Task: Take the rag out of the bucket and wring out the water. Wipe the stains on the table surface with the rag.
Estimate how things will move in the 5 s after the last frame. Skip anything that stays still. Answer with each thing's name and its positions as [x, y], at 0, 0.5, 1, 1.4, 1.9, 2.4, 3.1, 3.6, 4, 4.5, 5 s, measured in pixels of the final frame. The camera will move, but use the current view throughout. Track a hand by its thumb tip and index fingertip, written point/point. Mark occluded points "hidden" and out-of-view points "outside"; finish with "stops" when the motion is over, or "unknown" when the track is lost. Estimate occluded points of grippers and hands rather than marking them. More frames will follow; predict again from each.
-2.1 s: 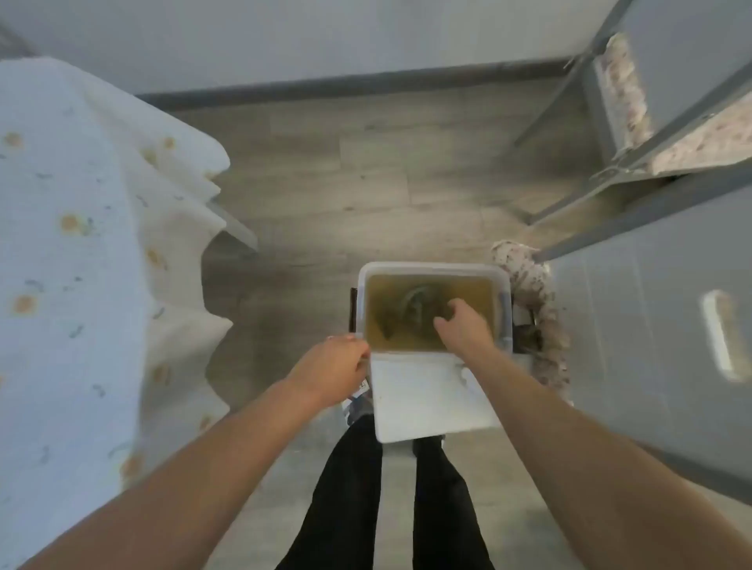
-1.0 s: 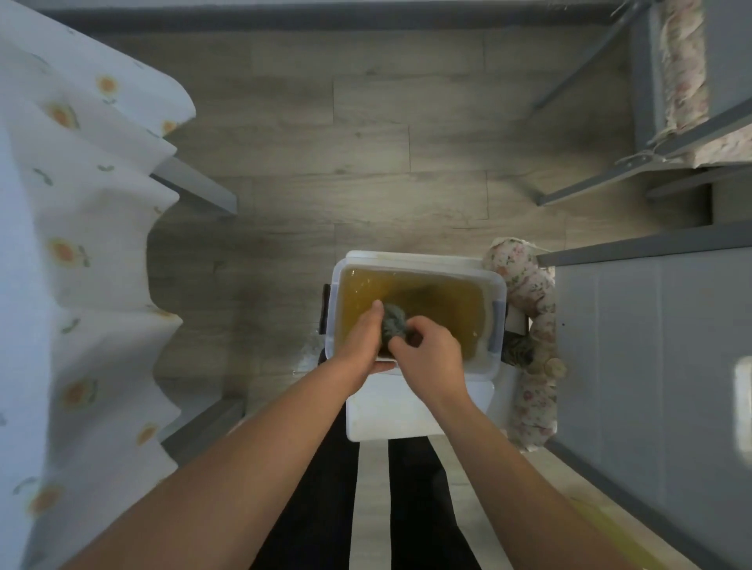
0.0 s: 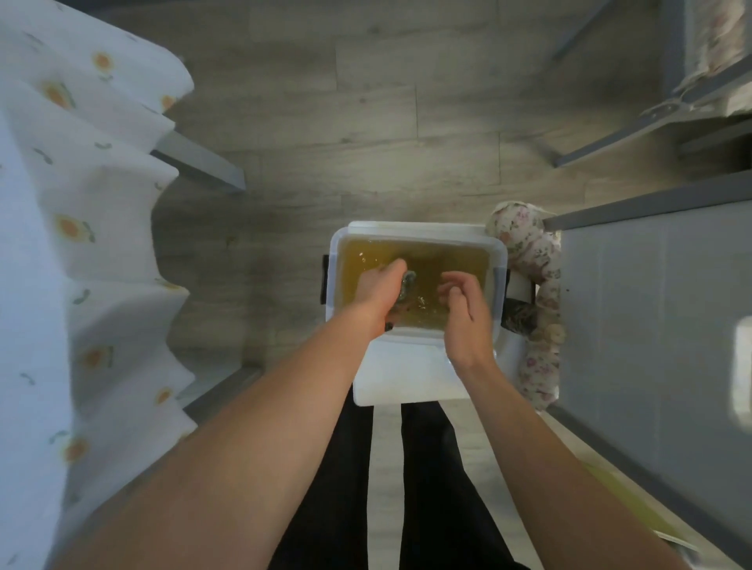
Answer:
dark gray rag: [404, 286] [445, 301] [415, 316] [165, 386] outside outside outside outside outside outside [4, 248]
left hand: [403, 268]/[408, 279] [455, 265]/[455, 270] [398, 318]/[397, 282] [112, 408]/[118, 397] outside outside outside outside outside outside outside
right hand: [457, 291]/[441, 277] [456, 262]/[424, 273] [415, 286]/[384, 289] [139, 399]/[139, 378] outside outside outside outside outside outside [8, 274]/[1, 239]

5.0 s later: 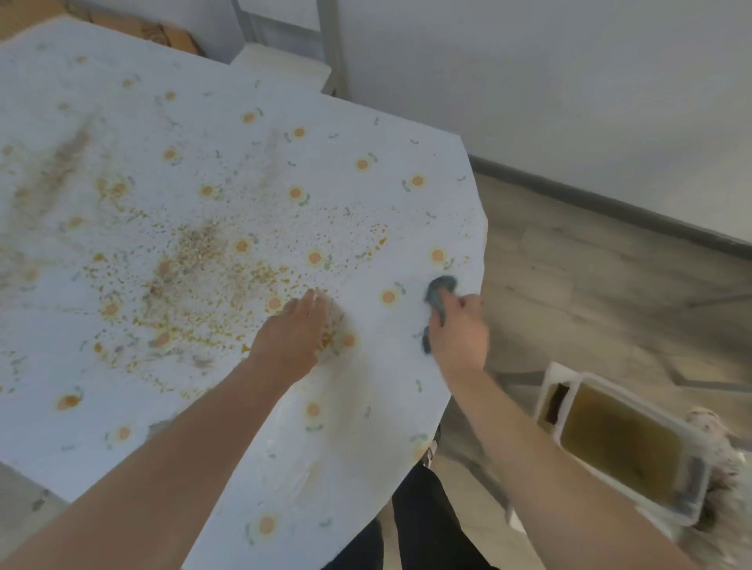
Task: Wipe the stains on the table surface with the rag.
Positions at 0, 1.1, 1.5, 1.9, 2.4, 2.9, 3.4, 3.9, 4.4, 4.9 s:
dark gray rag: [438, 297] [454, 202] [370, 284] [432, 142] [433, 134] [383, 212] [357, 222] [346, 149] [422, 135] [396, 269]
left hand: [313, 347]/[321, 288] [323, 301]/[344, 229] [321, 301]/[342, 229] [324, 300]/[342, 228] [327, 298]/[344, 226] [328, 298]/[342, 222] [323, 304]/[327, 224] [325, 300]/[327, 223] [321, 296]/[329, 225] [328, 299]/[328, 228]
right hand: [441, 315]/[444, 293] [464, 209]/[461, 189] [393, 301]/[380, 282] [420, 151]/[432, 149] [440, 136]/[446, 133] [395, 221]/[383, 210] [363, 229]/[362, 227] [352, 155]/[347, 149] [428, 134]/[431, 139] [406, 274]/[405, 268]

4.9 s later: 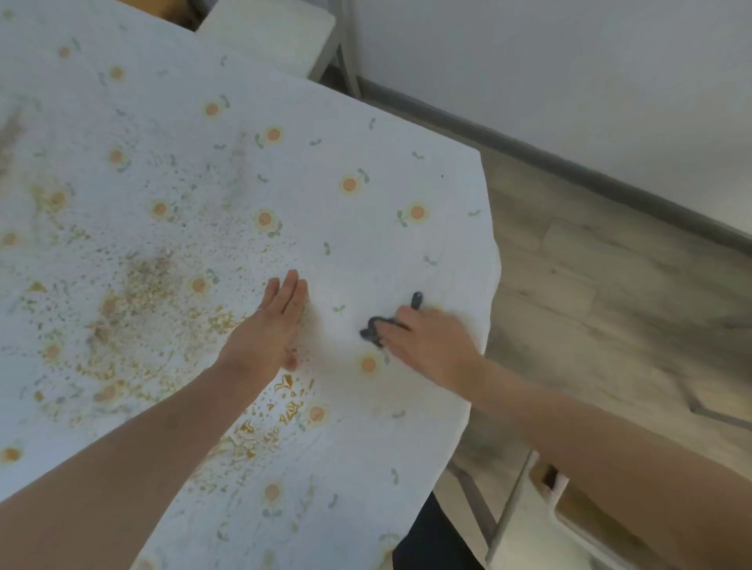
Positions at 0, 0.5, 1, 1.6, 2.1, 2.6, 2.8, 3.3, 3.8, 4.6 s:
dark gray rag: [380, 329] [320, 393] [286, 291] [293, 254] [369, 271] [298, 458] [399, 346] [296, 483] [207, 531] [238, 515]
left hand: [298, 358]/[299, 274] [290, 350]/[301, 272] [221, 391]/[223, 322] [185, 421]/[195, 338] [186, 419]/[193, 336] [188, 418]/[195, 336] [189, 415]/[197, 336] [193, 414]/[198, 335] [191, 415]/[206, 365] [56, 562]/[56, 472]
right hand: [391, 337]/[391, 327] [326, 408]/[323, 392] [302, 312]/[302, 298] [301, 264]/[301, 250] [370, 277]/[382, 266] [285, 478]/[296, 456] [395, 353]/[408, 330] [272, 511]/[300, 493] [214, 567]/[198, 550] [227, 543]/[248, 516]

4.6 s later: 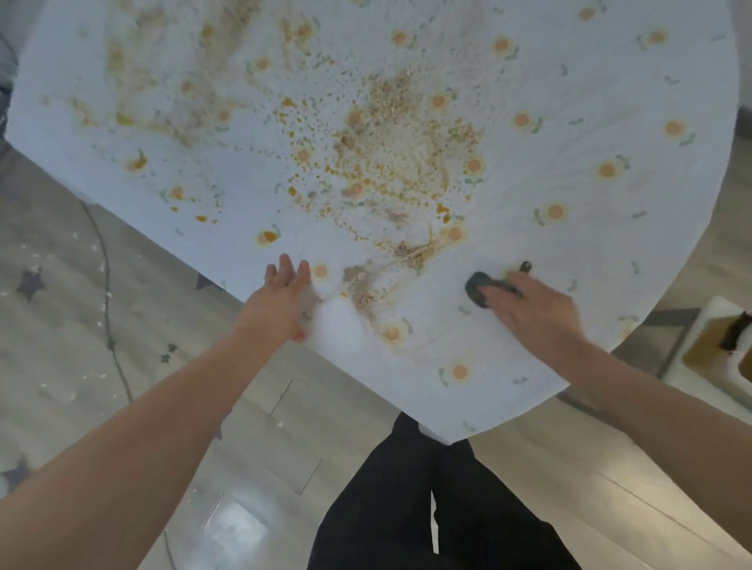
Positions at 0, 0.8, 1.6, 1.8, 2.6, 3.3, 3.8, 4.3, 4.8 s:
dark gray rag: [485, 288] [475, 361] [362, 321] [443, 298] [429, 300] [309, 298] [330, 301] [391, 322] [432, 298]
left hand: [299, 335]/[302, 259] [296, 334]/[300, 259] [258, 282]/[278, 221] [260, 283]/[281, 221] [278, 265]/[280, 228] [276, 260]/[281, 227] [275, 261]/[279, 228] [269, 258]/[279, 229] [268, 256]/[276, 227]
right hand: [483, 304]/[487, 297] [463, 384]/[482, 364] [327, 342]/[375, 313] [415, 303]/[461, 291] [417, 302]/[426, 313] [312, 313]/[318, 303] [328, 308]/[341, 306] [391, 327]/[398, 333] [431, 300]/[439, 307]

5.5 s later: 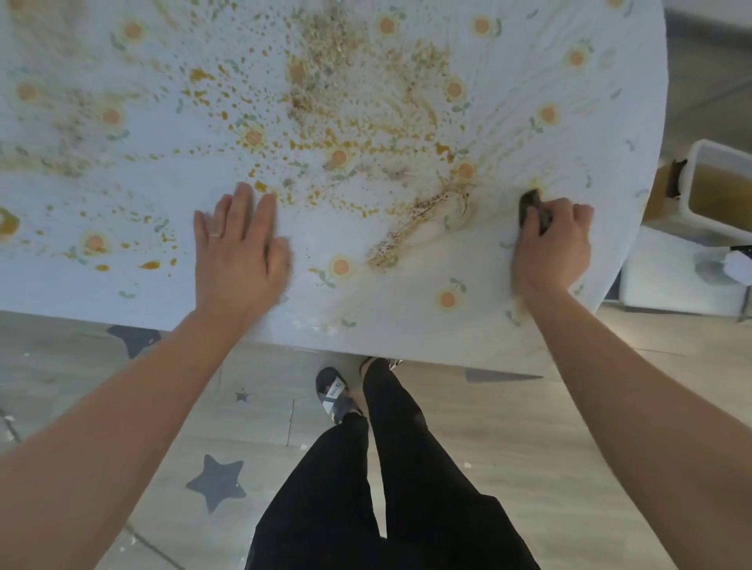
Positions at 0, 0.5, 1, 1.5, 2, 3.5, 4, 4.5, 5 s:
dark gray rag: [533, 210] [436, 223] [363, 281] [388, 261] [369, 266] [407, 194] [444, 135] [462, 151] [427, 162]
left hand: [272, 237]/[261, 200] [287, 164]/[269, 120] stops
right hand: [534, 208]/[540, 215] [442, 227]/[446, 229] [373, 294]/[369, 285] [398, 267]/[398, 262] [374, 273]/[376, 270] [405, 202]/[409, 198] [444, 138]/[446, 142] [460, 151]/[464, 154] [427, 164]/[431, 167]

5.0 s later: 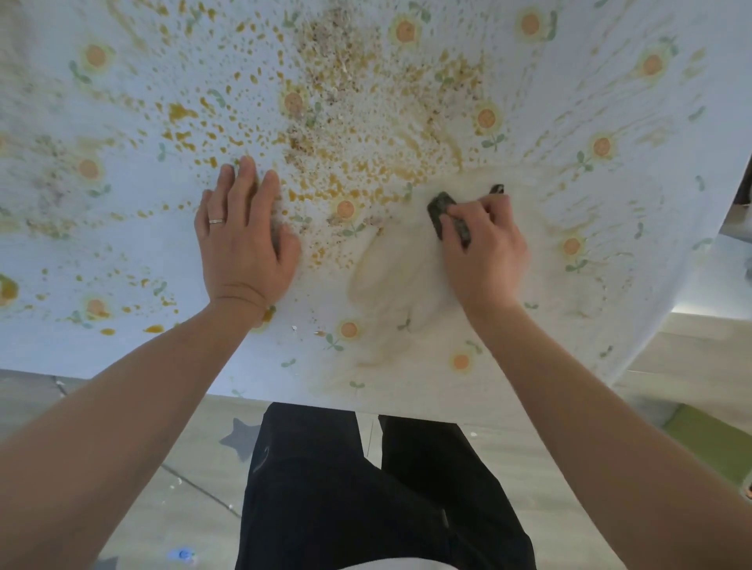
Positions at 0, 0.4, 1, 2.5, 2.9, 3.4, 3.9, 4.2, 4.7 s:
dark gray rag: [447, 215] [392, 263] [420, 205] [399, 109] outside outside outside outside outside
left hand: [280, 221]/[262, 172] [279, 222]/[259, 172] [278, 223]/[261, 174] [326, 44]/outside [330, 4]/outside outside outside stops
right hand: [447, 219]/[452, 219] [399, 263]/[401, 267] [427, 205]/[431, 212] [402, 130]/[410, 125] outside outside outside outside outside

